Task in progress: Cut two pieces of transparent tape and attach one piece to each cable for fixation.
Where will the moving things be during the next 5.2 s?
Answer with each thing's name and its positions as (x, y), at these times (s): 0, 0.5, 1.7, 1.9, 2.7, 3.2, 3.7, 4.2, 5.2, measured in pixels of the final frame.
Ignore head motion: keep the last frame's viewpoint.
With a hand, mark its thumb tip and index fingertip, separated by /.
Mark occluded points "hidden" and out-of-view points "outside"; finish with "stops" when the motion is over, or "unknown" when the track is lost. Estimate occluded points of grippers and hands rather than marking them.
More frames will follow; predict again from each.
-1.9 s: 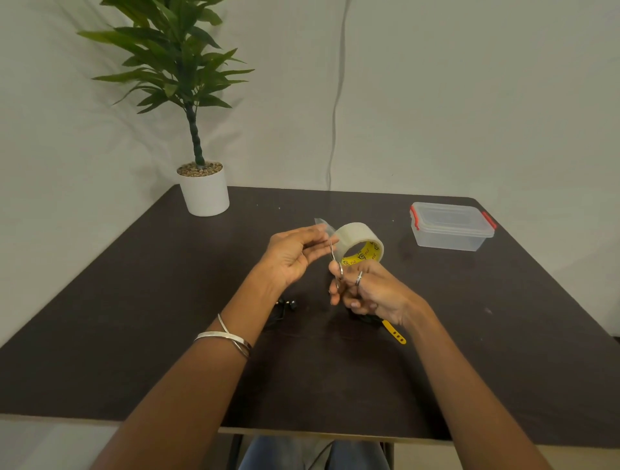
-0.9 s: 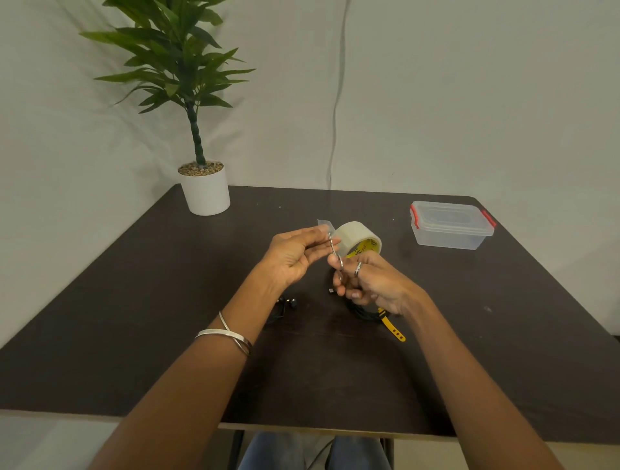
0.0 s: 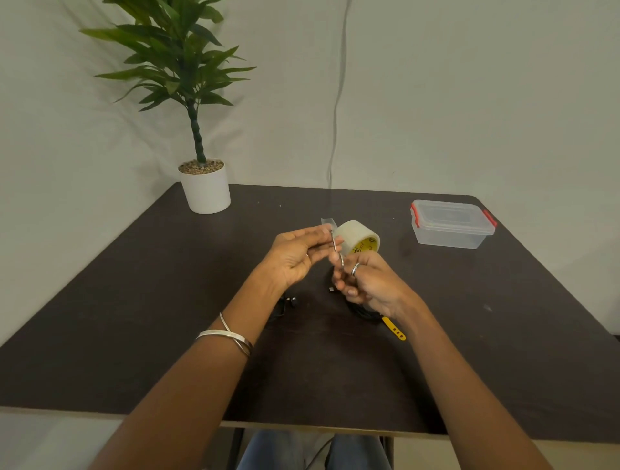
roll of clear tape with yellow core: (356, 241) (357, 239) (357, 237) (357, 237) (356, 235) (357, 248) (352, 247) (355, 248) (320, 244)
small silver scissors: (339, 255) (340, 251) (338, 240) (337, 241) (336, 238) (429, 268) (429, 290) stops
piece of transparent tape: hidden hidden hidden hidden hidden (318, 222) (314, 221) (304, 227) (278, 263)
left hand: (329, 236)/(333, 235) (329, 236)/(334, 234) (328, 226)/(330, 228) (328, 227)/(331, 229) (326, 230)/(330, 230) (323, 227)/(325, 228) (318, 227)/(320, 227) (308, 233)/(310, 233) (257, 273)/(277, 265)
right hand: (329, 254)/(335, 278) (331, 251)/(336, 274) (329, 235)/(333, 264) (330, 238)/(336, 265) (333, 232)/(335, 260) (429, 277)/(446, 273) (444, 275)/(451, 267) (354, 253)/(358, 215) (273, 269)/(274, 269)

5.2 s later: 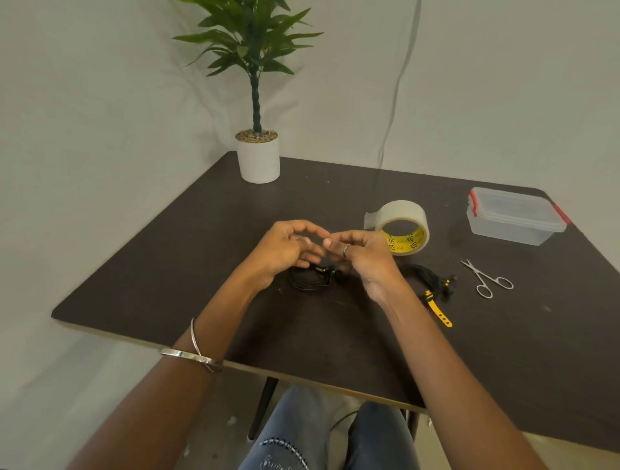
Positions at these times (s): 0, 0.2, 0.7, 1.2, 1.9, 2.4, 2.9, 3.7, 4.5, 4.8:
small coiled black cable: (312, 277) (312, 277) (309, 277) (317, 268) (344, 258) (358, 258) (361, 258) (361, 268) (366, 266) (372, 264)
piece of transparent tape: (328, 235) (329, 234) (356, 230) (391, 201) (369, 191) (401, 207) (376, 224) (370, 234) (372, 241) (371, 245)
left hand: (307, 243)/(327, 237) (305, 243)/(323, 231) (306, 275)/(281, 270) (305, 249)/(302, 247) (355, 227)/(350, 215) (354, 241)/(357, 234) (360, 239)/(361, 236) (363, 246)/(366, 248) (368, 248)/(365, 230) (372, 245)/(374, 232)
right hand: (323, 240)/(324, 241) (325, 240)/(324, 242) (358, 230)/(359, 217) (374, 230)/(384, 206) (354, 241)/(366, 191) (374, 245)/(389, 212) (368, 239)/(370, 231) (369, 248)/(381, 217) (383, 248)/(375, 238) (385, 248)/(376, 241)

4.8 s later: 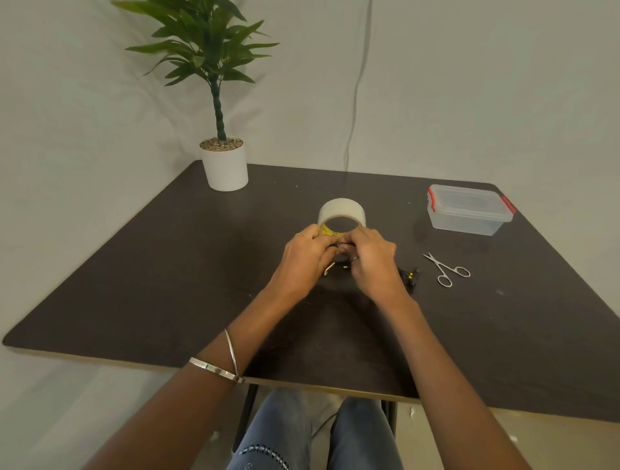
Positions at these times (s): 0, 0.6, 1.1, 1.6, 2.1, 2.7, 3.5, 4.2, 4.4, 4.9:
small coiled black cable: (338, 264) (332, 280) (333, 281) (337, 280) (343, 270) (350, 269) (338, 278) (331, 281) (316, 275) (267, 274)
piece of transparent tape: (336, 245) (335, 254) (335, 256) (345, 265) (346, 255) (348, 251) (341, 254) (335, 260) (319, 256) hidden
left hand: (337, 245)/(339, 232) (331, 257)/(336, 264) (335, 261)/(338, 261) (339, 266)/(339, 257) (337, 258)/(331, 239) (343, 248)/(343, 244) (338, 252)/(346, 255) (331, 260)/(330, 258) (312, 255)/(310, 259) (266, 255)/(264, 260)
right hand: (350, 247)/(342, 241) (342, 260)/(339, 249) (341, 259)/(340, 254) (350, 255)/(344, 255) (349, 253)/(348, 257) (353, 247)/(354, 241) (342, 266)/(344, 246) (341, 262)/(345, 249) (338, 254)/(334, 253) (339, 252)/(332, 254)

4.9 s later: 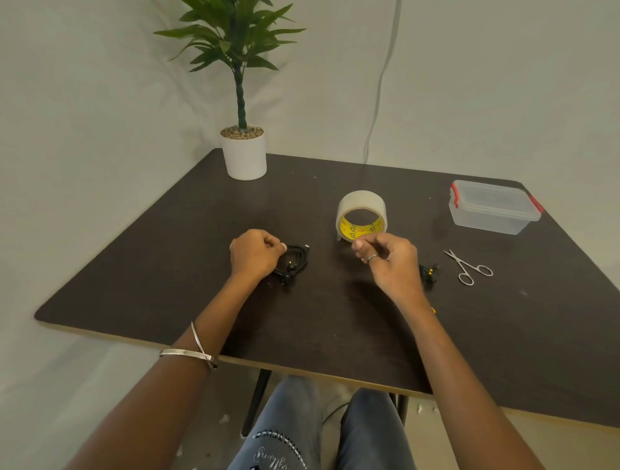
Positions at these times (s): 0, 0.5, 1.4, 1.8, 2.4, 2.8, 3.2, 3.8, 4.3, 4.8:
roll of clear tape with yellow core: (361, 217) (360, 219) (379, 220) (382, 219) (391, 218) (392, 217) (391, 217) (395, 214) (401, 214) (400, 213)
small silver scissors: (467, 266) (467, 266) (467, 266) (467, 266) (467, 266) (459, 255) (452, 223) (394, 226) stops
small coiled black cable: (289, 262) (296, 242) stops
left hand: (284, 244)/(282, 249) (308, 226)/(316, 224) (352, 224)/(351, 226) (335, 214)/(342, 216) (354, 218)/(353, 217) (359, 216)/(357, 215) (364, 216)/(362, 212) (368, 212)/(367, 209) (369, 209)/(375, 202) (369, 208)/(373, 204)
right hand: (359, 243)/(353, 245) (363, 222)/(369, 189) (391, 229)/(394, 194) (401, 225)/(394, 193) (428, 237)/(432, 218) (462, 259)/(466, 261) (450, 235)/(445, 230) (398, 236)/(400, 236) (372, 235)/(377, 256) (374, 225)/(375, 254)

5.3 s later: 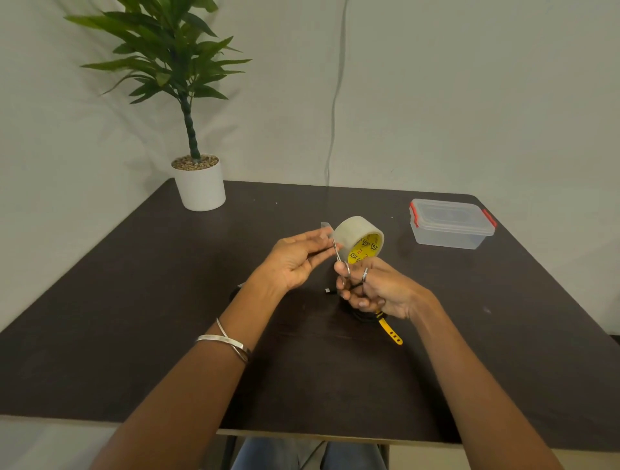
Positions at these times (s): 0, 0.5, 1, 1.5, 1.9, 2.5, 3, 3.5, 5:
roll of clear tape with yellow core: (358, 240) (358, 241) (358, 240) (357, 240) (357, 239) (356, 240) (355, 238) (357, 235) (349, 262)
small silver scissors: (344, 266) (343, 266) (345, 261) (343, 258) (344, 258) (339, 257) (339, 255) (341, 249) (445, 304)
piece of transparent tape: hidden hidden hidden hidden hidden hidden hidden (328, 234) (323, 220)
left hand: (327, 240)/(331, 235) (330, 241)/(332, 234) (333, 243)/(335, 236) (333, 243)/(335, 236) (332, 237)/(335, 238) (327, 235)/(329, 237) (326, 235)/(329, 238) (330, 235)/(334, 237) (326, 253)/(329, 218)
right hand: (332, 265)/(341, 288) (330, 260)/(342, 286) (332, 255)/(342, 282) (332, 252)/(342, 278) (332, 255)/(342, 278) (329, 255)/(339, 280) (330, 254)/(340, 275) (339, 238)/(343, 268) (385, 230)/(384, 223)

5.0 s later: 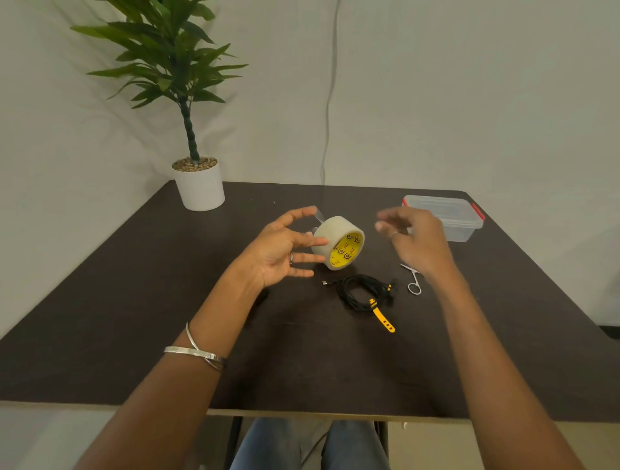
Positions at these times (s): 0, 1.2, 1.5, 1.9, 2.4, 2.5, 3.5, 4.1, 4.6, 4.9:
piece of transparent tape: (319, 215) (340, 197) (359, 193) (378, 245) (372, 235) (374, 232) (373, 227) (367, 236) (365, 247) (360, 246)
left hand: (322, 246)/(324, 213) (350, 270)/(352, 265) (355, 278)/(352, 271) (350, 279)/(340, 285) (353, 259)/(361, 253) (354, 254)/(360, 248) (356, 257)/(358, 250) (362, 257)/(363, 251) (360, 266)/(363, 258) (357, 264)/(358, 258)
right hand: (377, 223)/(376, 217) (342, 206)/(347, 196) (363, 208)/(366, 193) (374, 273)/(384, 232) (365, 267)/(393, 203) (367, 265)/(397, 201) (373, 250)/(414, 200) (365, 250)/(388, 220) (364, 258)/(406, 220) (361, 264)/(385, 228)

